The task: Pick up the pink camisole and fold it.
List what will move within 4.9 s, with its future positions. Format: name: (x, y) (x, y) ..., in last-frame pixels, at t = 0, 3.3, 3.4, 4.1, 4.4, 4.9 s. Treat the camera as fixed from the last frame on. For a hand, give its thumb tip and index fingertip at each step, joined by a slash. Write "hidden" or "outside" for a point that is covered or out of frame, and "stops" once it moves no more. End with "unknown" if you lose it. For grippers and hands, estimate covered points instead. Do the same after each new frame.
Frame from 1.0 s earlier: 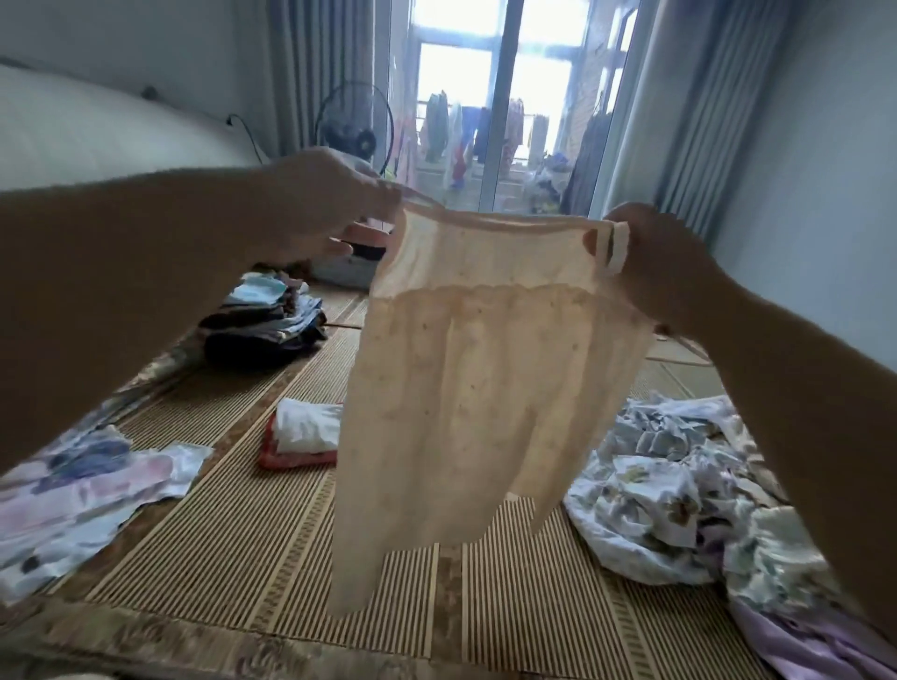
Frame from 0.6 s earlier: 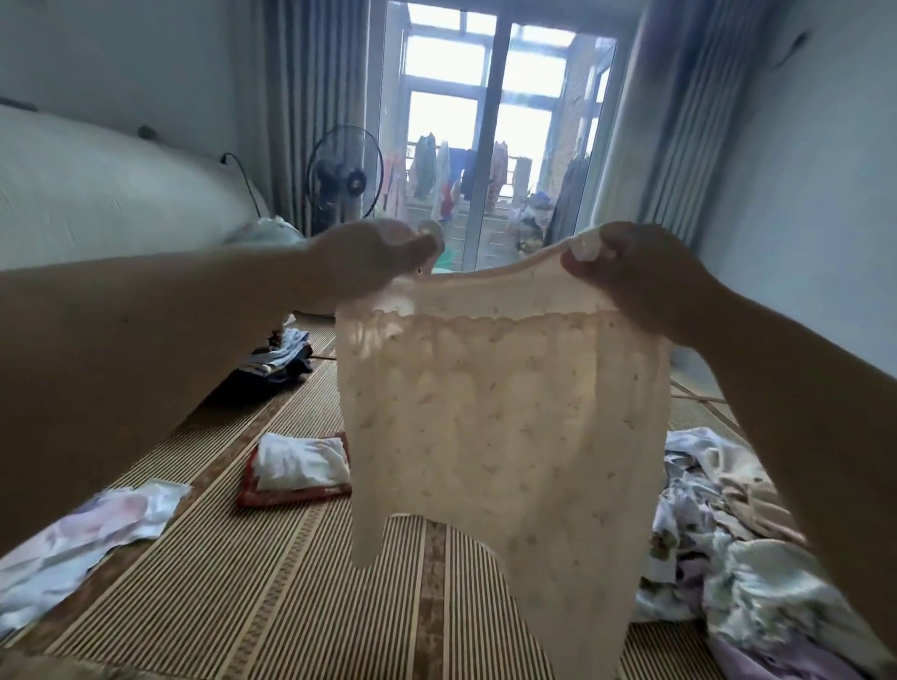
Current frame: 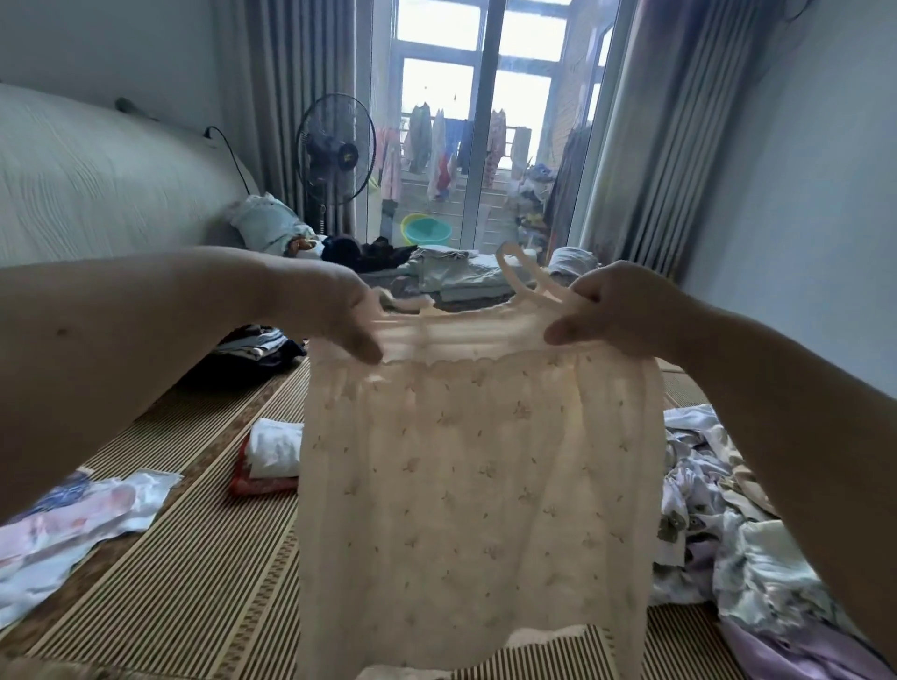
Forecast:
pale pink camisole: (479, 477) (436, 373) (438, 389) (474, 425) (477, 353) (464, 599)
right hand: (538, 339)/(575, 330) (572, 177)/(566, 169) (588, 187)/(575, 190) (585, 258)/(567, 207) (581, 200)/(576, 196) (616, 666)/(595, 605)

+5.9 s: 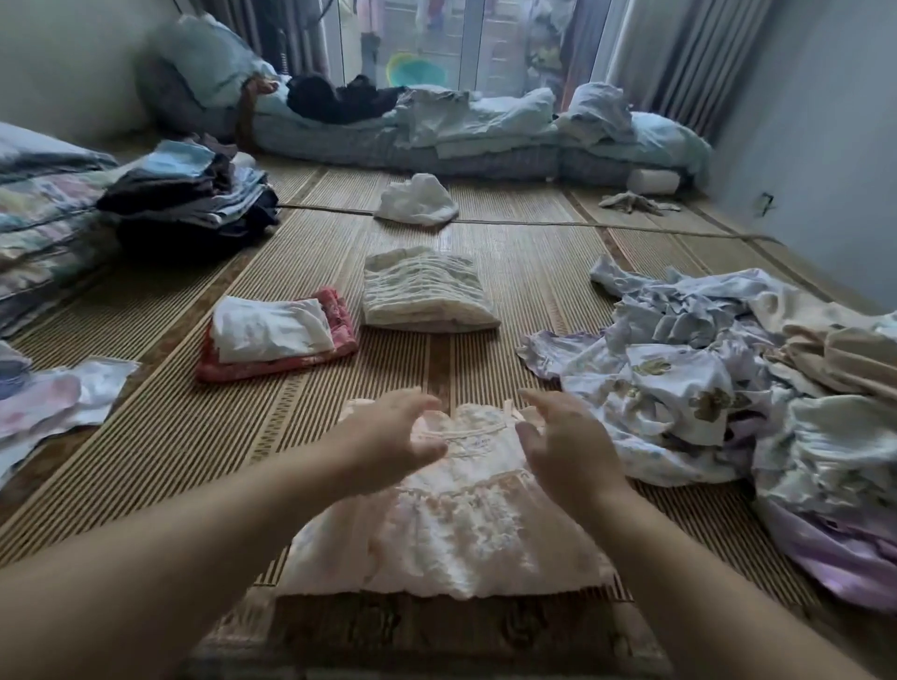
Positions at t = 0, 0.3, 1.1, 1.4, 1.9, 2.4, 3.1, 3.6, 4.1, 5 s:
pale pink camisole: (448, 512) (441, 500) (426, 481) (426, 522) (449, 522) (471, 486) (449, 473) (457, 478) (443, 293) (438, 280)
left hand: (448, 446)/(443, 397) (407, 530)/(420, 456) (378, 665)/(381, 508) outside/(396, 646) (355, 560)/(369, 577) (471, 446)/(466, 403) (392, 411)/(395, 429) (415, 479)/(425, 449) (393, 295)/(387, 241) (434, 276)/(405, 245)
right hand: (517, 420)/(518, 382) (464, 500)/(488, 434) outside/(377, 552) (487, 676)/(444, 648) (538, 571)/(523, 609) (509, 434)/(534, 409) (511, 443)/(543, 408) (521, 457)/(513, 422) (509, 278)/(493, 238) (444, 265)/(480, 242)

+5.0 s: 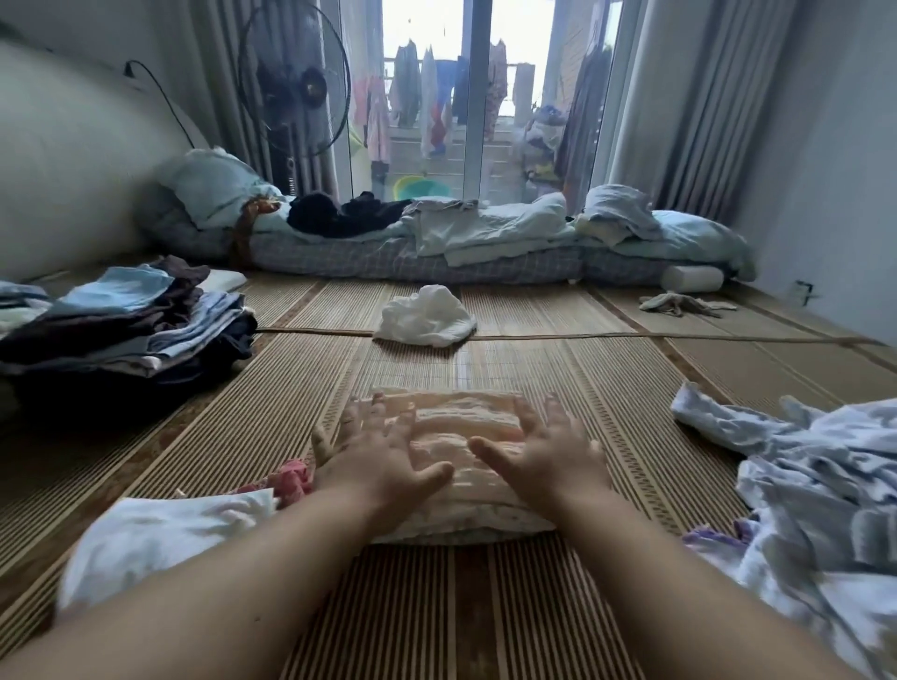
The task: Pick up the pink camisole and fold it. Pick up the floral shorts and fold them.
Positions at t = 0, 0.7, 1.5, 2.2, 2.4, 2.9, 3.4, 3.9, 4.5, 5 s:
pale pink camisole: (460, 449) (435, 451) stops
left hand: (455, 453)/(409, 397) outside outside unknown
right hand: (470, 434)/(518, 387) outside outside outside outside outside outside unknown

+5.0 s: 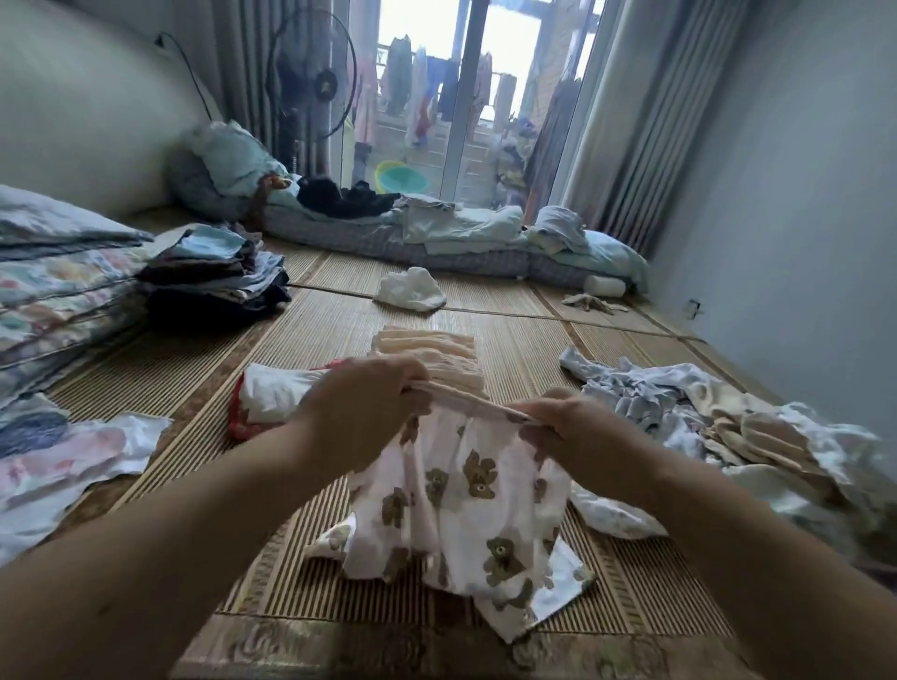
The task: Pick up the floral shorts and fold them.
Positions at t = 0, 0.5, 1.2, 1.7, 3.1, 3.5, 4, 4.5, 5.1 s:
white shorts with brown print: (460, 498) (484, 308) (509, 396) (552, 408) (487, 535) (472, 565) (456, 554) (465, 551) (454, 515)
left hand: (431, 385)/(427, 383) (493, 97)/(453, 111) (555, 179)/(549, 217) (594, 212)/(527, 177) (452, 585)/(460, 574) (438, 585)/(446, 572) (414, 671)/(453, 590) (411, 558)/(418, 575) (431, 514)/(406, 470)
right hand: (519, 418)/(497, 406) (612, 122)/(613, 151) (548, 167)/(549, 203) (566, 198)/(572, 180) (546, 588)/(547, 564) (507, 567)/(505, 562) outside/(478, 590) (535, 565)/(529, 576) (483, 509)/(503, 523)

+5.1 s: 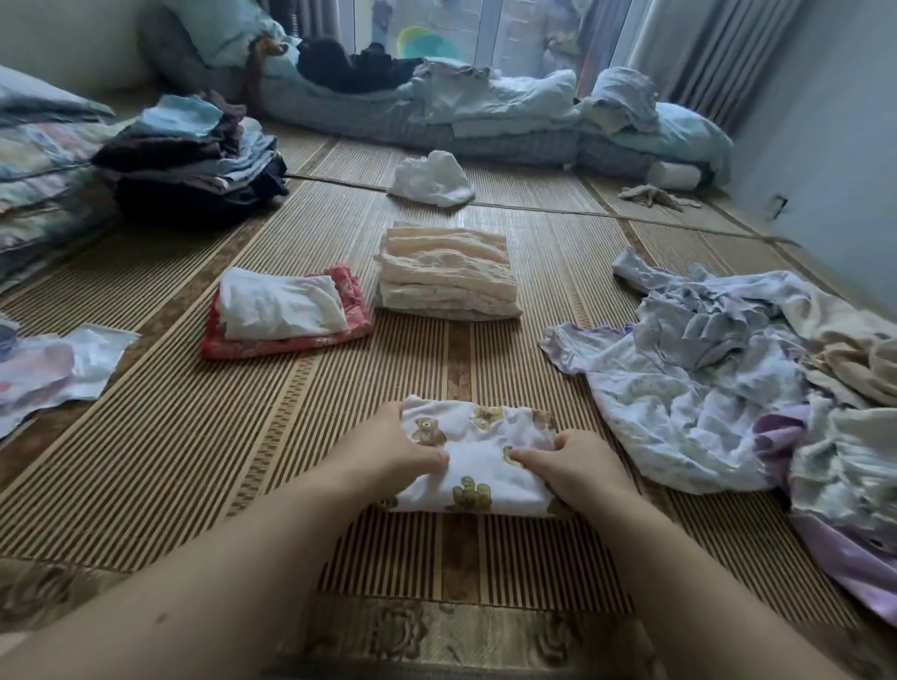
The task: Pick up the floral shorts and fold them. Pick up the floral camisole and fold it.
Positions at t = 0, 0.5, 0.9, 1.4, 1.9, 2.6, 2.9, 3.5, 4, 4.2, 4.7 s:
white shorts with brown print: (472, 457) (485, 470) (475, 297) (442, 257) (447, 252) stops
floral camisole with purple trim: (673, 418) (673, 418) (673, 418) (673, 418) (673, 418) (673, 418) (698, 404) (575, 453) (524, 450) (512, 455) (522, 452)
left hand: (441, 459)/(414, 401) (448, 477)/(457, 411) (438, 313)/(439, 256) (416, 262)/(416, 227) (528, 337)/(539, 283) (705, 489)/(707, 437) (705, 443)/(714, 469) (440, 431)/(457, 439) (377, 328)/(396, 335) (416, 384)/(408, 339) (467, 468)/(480, 479)
right hand: (508, 451)/(534, 468) (511, 490)/(521, 430) (508, 316)/(526, 251) (457, 247)/(471, 238) (524, 345)/(548, 290) (765, 498)/(773, 446) (749, 497)/(773, 431) (682, 472)/(678, 475) (631, 340)/(624, 337) (589, 376)/(602, 340) (559, 471)/(571, 503)

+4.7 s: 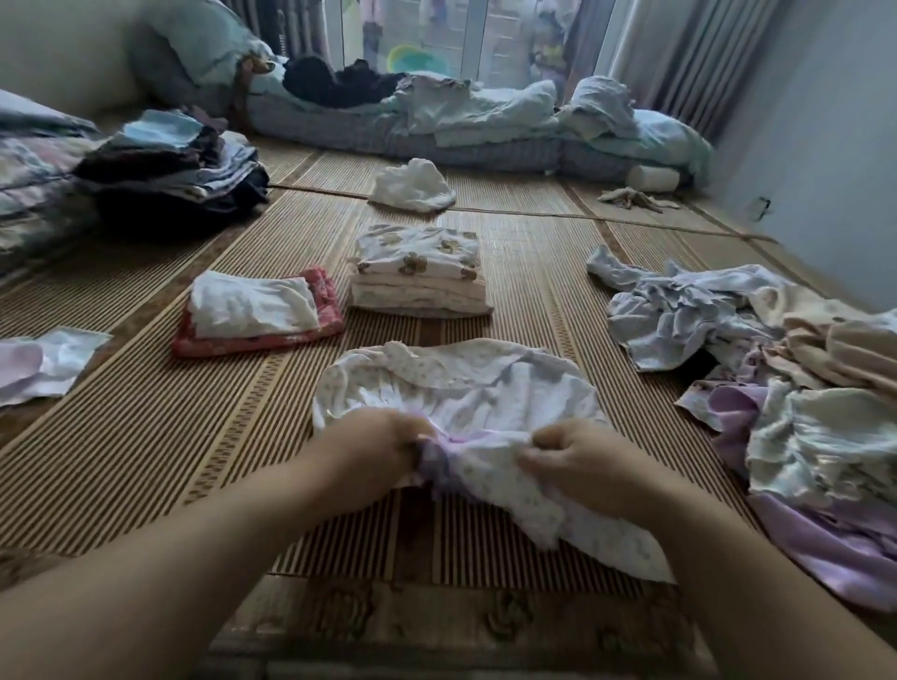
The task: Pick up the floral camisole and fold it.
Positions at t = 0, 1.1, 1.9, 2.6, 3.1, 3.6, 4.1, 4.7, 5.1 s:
floral camisole with purple trim: (476, 435) (478, 430) (504, 425) (523, 176) (519, 167) (517, 159) (545, 174) (549, 331) (516, 555)
left hand: (422, 451)/(434, 462) (473, 471)/(461, 493) (385, 280)/(399, 207) unknown
right hand: (512, 452)/(523, 482) (553, 455)/(530, 442) (699, 369)/(706, 355) outside unknown

